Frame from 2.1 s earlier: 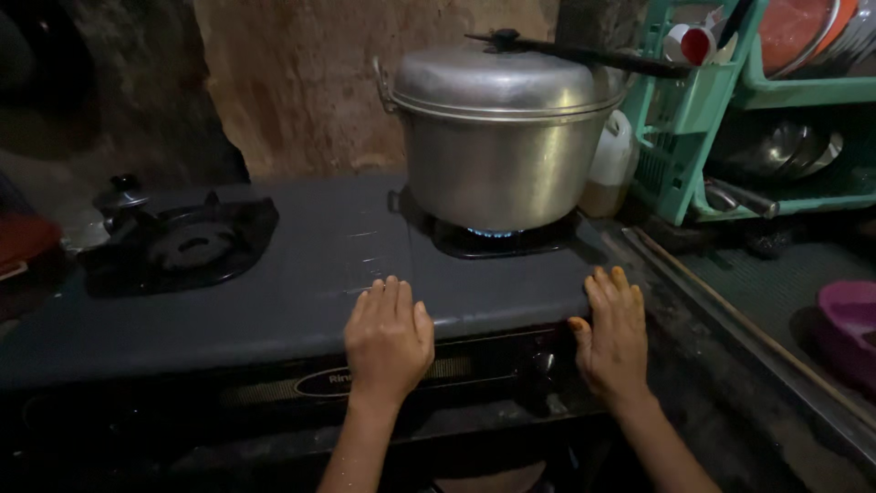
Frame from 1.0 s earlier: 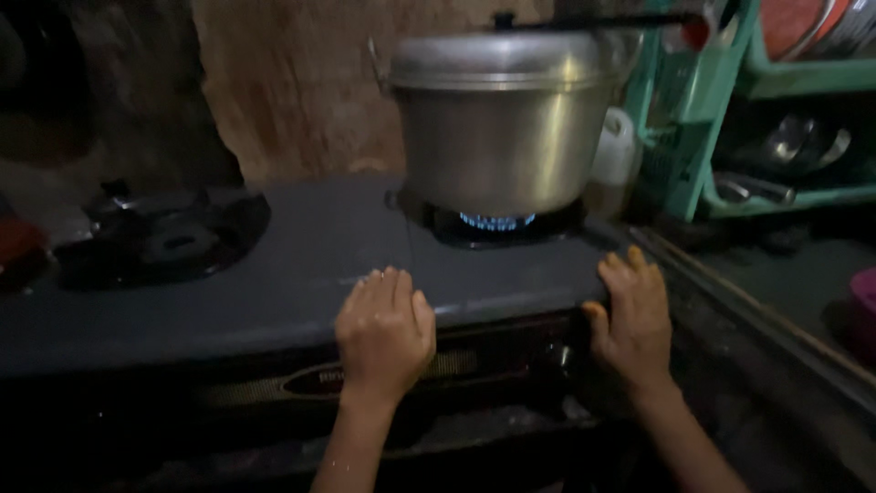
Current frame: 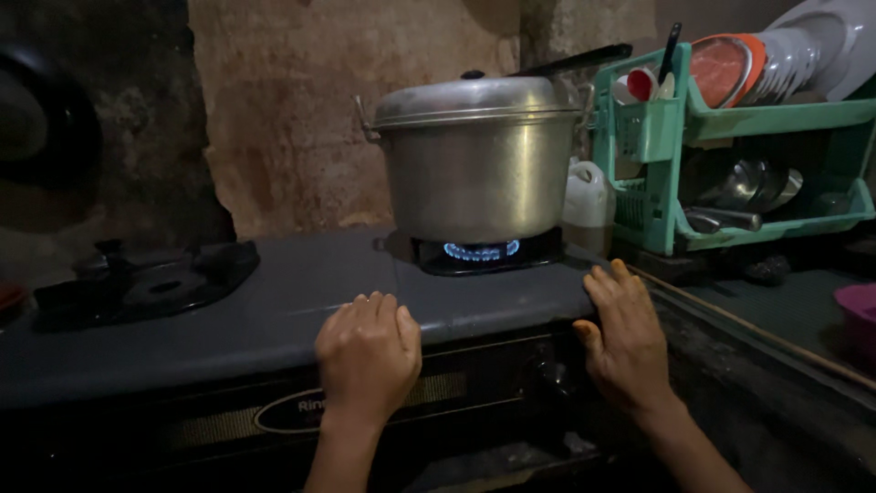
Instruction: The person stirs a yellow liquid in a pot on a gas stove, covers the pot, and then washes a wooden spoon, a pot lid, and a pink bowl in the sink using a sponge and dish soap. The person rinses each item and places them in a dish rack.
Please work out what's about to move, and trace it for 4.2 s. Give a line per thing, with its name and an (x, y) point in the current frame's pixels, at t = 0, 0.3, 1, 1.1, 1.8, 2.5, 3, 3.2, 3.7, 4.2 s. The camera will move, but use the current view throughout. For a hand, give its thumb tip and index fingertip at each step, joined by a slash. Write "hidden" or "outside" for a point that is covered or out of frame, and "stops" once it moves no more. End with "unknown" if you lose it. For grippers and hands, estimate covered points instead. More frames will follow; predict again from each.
left hand: (400, 310)/(392, 321) (396, 305)/(390, 318) (398, 315)/(389, 317) (400, 316)/(391, 324) (394, 332)/(380, 306) (448, 366)/(440, 352) (471, 422)/(445, 362) (479, 422)/(450, 364) (483, 440)/(458, 382) (475, 435)/(444, 385)
right hand: (573, 317)/(590, 274) (574, 315)/(591, 273) (579, 316)/(595, 275) (583, 316)/(600, 278) (598, 324)/(610, 288) (608, 376)/(614, 345) (623, 372)/(626, 336) (641, 372)/(640, 360) (643, 383)/(646, 355) (626, 397)/(626, 352)

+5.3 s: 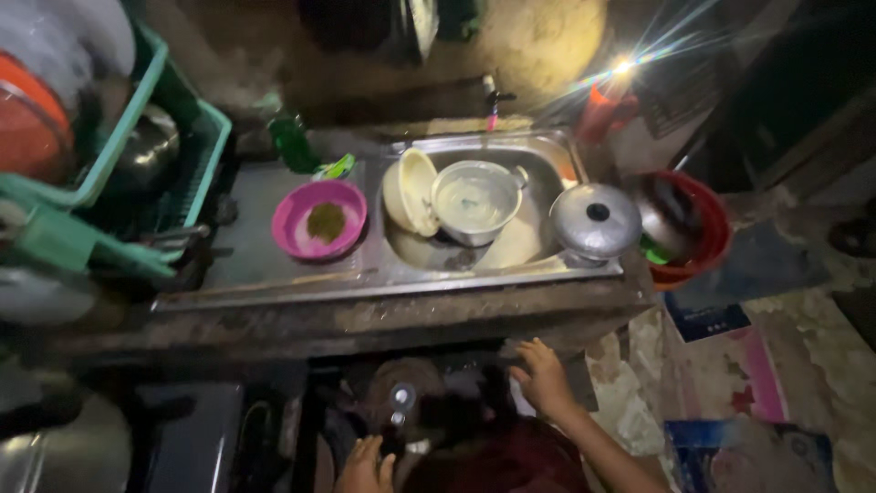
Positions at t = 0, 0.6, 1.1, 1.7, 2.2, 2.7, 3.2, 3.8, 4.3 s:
cream plastic bowl: (409, 193) (409, 193) (409, 193) (406, 191) (413, 190) (414, 205) (395, 166) (420, 195) (415, 197)
left hand: (393, 449)/(379, 431) (483, 318)/(471, 304) (475, 276)/(466, 269) (409, 220)/(390, 206) (400, 206)/(390, 203) (405, 206)/(400, 205) (415, 184)/(415, 177) (374, 219)/(375, 225) (336, 262)/(322, 262)
right hand: (513, 369)/(519, 348) (575, 237)/(577, 221) (578, 232)/(580, 223) (500, 217)/(503, 210) (436, 189)/(421, 193) (445, 194)/(432, 199) (471, 204)/(471, 195) (457, 210)/(460, 214) (450, 205)/(460, 210)

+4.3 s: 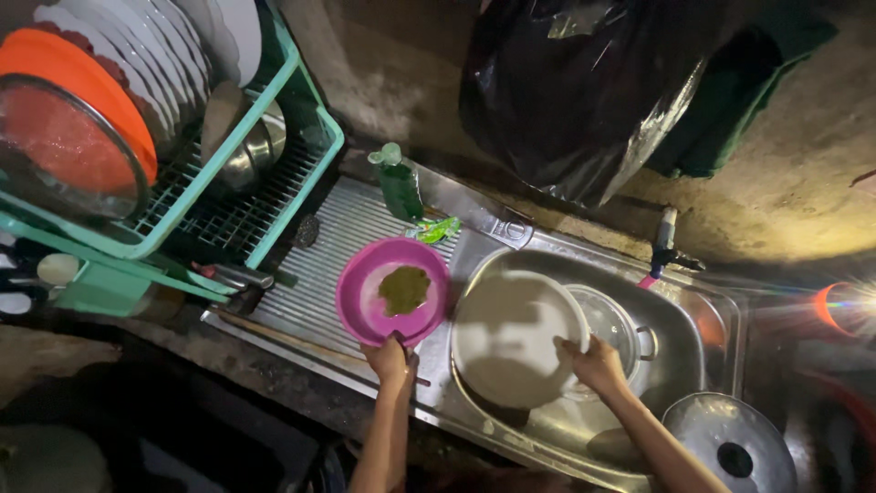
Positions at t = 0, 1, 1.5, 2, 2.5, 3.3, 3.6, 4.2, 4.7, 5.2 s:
long wooden stick: (312, 348) (312, 348) (323, 354) (453, 388) (497, 295) (431, 284) (529, 315) (557, 349) (601, 316) (502, 275)
cream plastic bowl: (520, 338) (385, 313) stops
pink plastic bowl: (393, 292) (432, 289) stops
olive green sponge: (402, 289) (402, 289) (402, 289) (402, 289) (402, 289) (466, 278) (555, 297) (650, 294) (623, 303) (555, 344)
small aluminium pot with handles: (602, 336) (575, 338) (578, 340) (571, 328) (581, 331) stops
left hand: (398, 332)/(384, 322) (370, 340)/(339, 334) (363, 347)/(330, 357) (444, 367)/(435, 358) (473, 364)/(470, 355) (403, 350)/(406, 341) (460, 386)/(472, 368) (495, 395)/(502, 381) (549, 339)/(547, 302) (475, 240)/(491, 247)
right hand: (558, 340)/(567, 345) (540, 374)/(535, 371) (553, 384)/(548, 381) (520, 370)/(514, 367) (514, 332)/(502, 321) (451, 279)/(447, 274) (543, 282)/(539, 283) (644, 271)/(625, 271) (561, 300)/(586, 280) (520, 341)/(532, 329)

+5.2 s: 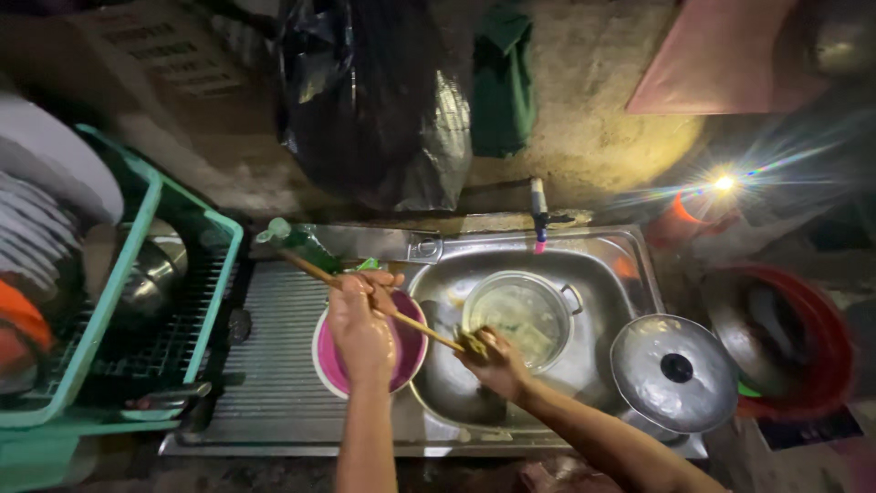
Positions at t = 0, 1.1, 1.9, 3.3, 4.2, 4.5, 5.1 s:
long wooden stick: (381, 304) (424, 314) (423, 300) (433, 310) (541, 354) (563, 328) (498, 317)
olive green sponge: (474, 344) (372, 336) stops
left hand: (355, 282)/(372, 283) (421, 300)/(432, 300) (388, 269)/(407, 264) (431, 293)/(436, 296) (520, 295)/(531, 302) (558, 297)/(569, 306) (461, 363)/(469, 359)
right hand: (458, 355)/(465, 339) (510, 323)/(507, 314) (515, 315)/(507, 314) (540, 225)/(550, 215) (540, 279)/(544, 270) (548, 249)/(539, 250) (528, 265)/(524, 265)

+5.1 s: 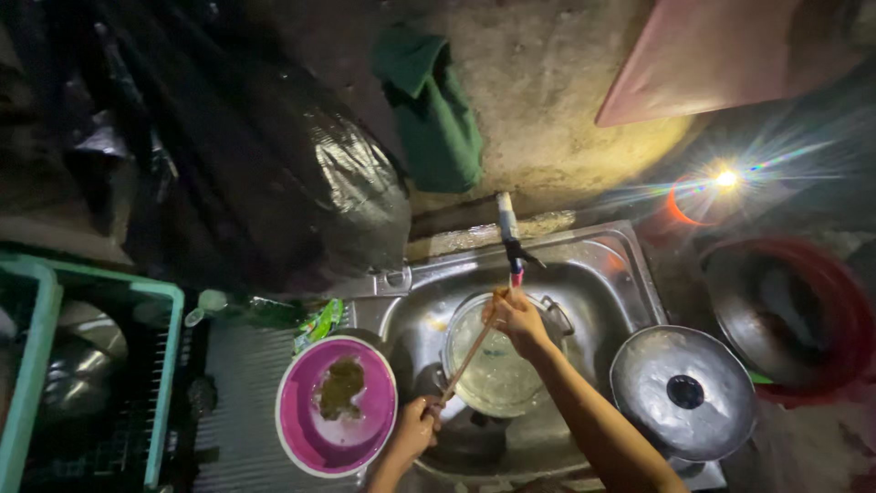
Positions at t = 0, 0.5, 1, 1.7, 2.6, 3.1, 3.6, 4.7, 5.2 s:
long wooden stick: (469, 356) (494, 331) (566, 252) (577, 240) (426, 280) (595, 374) outside outside outside
black tap handle: (527, 257) (527, 257) (527, 257) (527, 257) (510, 272) (568, 281) stops
left hand: (435, 411)/(444, 404) (489, 336)/(496, 339) (522, 297)/(531, 297) (509, 323)/(515, 326) (412, 397)/(426, 383) (506, 428)/(517, 417) (775, 490)/(789, 448) outside outside
right hand: (496, 295)/(492, 295) (511, 295)/(507, 297) (584, 228)/(583, 225) (611, 203)/(614, 201) (518, 273)/(511, 264) (578, 407)/(575, 399) outside outside outside

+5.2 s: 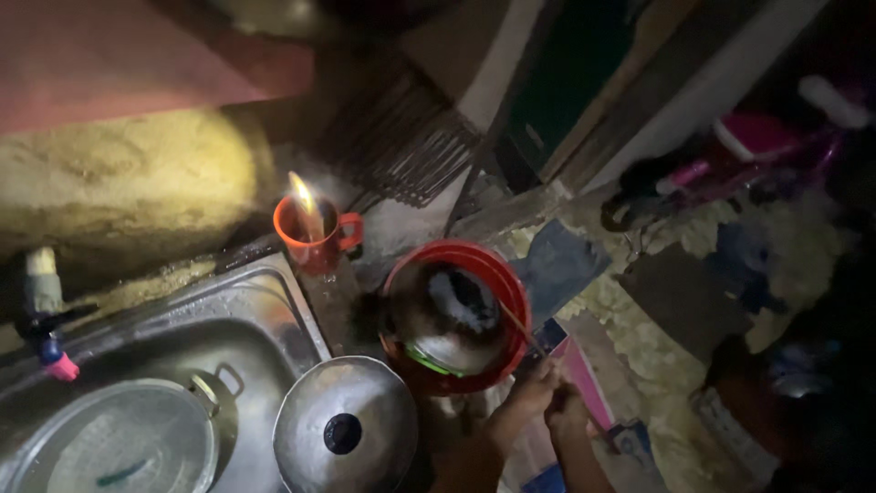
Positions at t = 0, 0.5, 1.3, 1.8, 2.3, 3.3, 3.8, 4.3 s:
long wooden stick: (537, 349) (557, 373) (566, 353) (614, 286) (401, 436) hidden hidden hidden
left hand: (562, 363)/(565, 352) (556, 364)/(552, 342) (540, 369)/(533, 349) (520, 392)/(518, 378) unknown
right hand: (570, 369)/(561, 362) (586, 379)/(572, 372) (535, 350)/(547, 345) (544, 317)/(535, 306) (280, 385)/(262, 362) outside outside outside

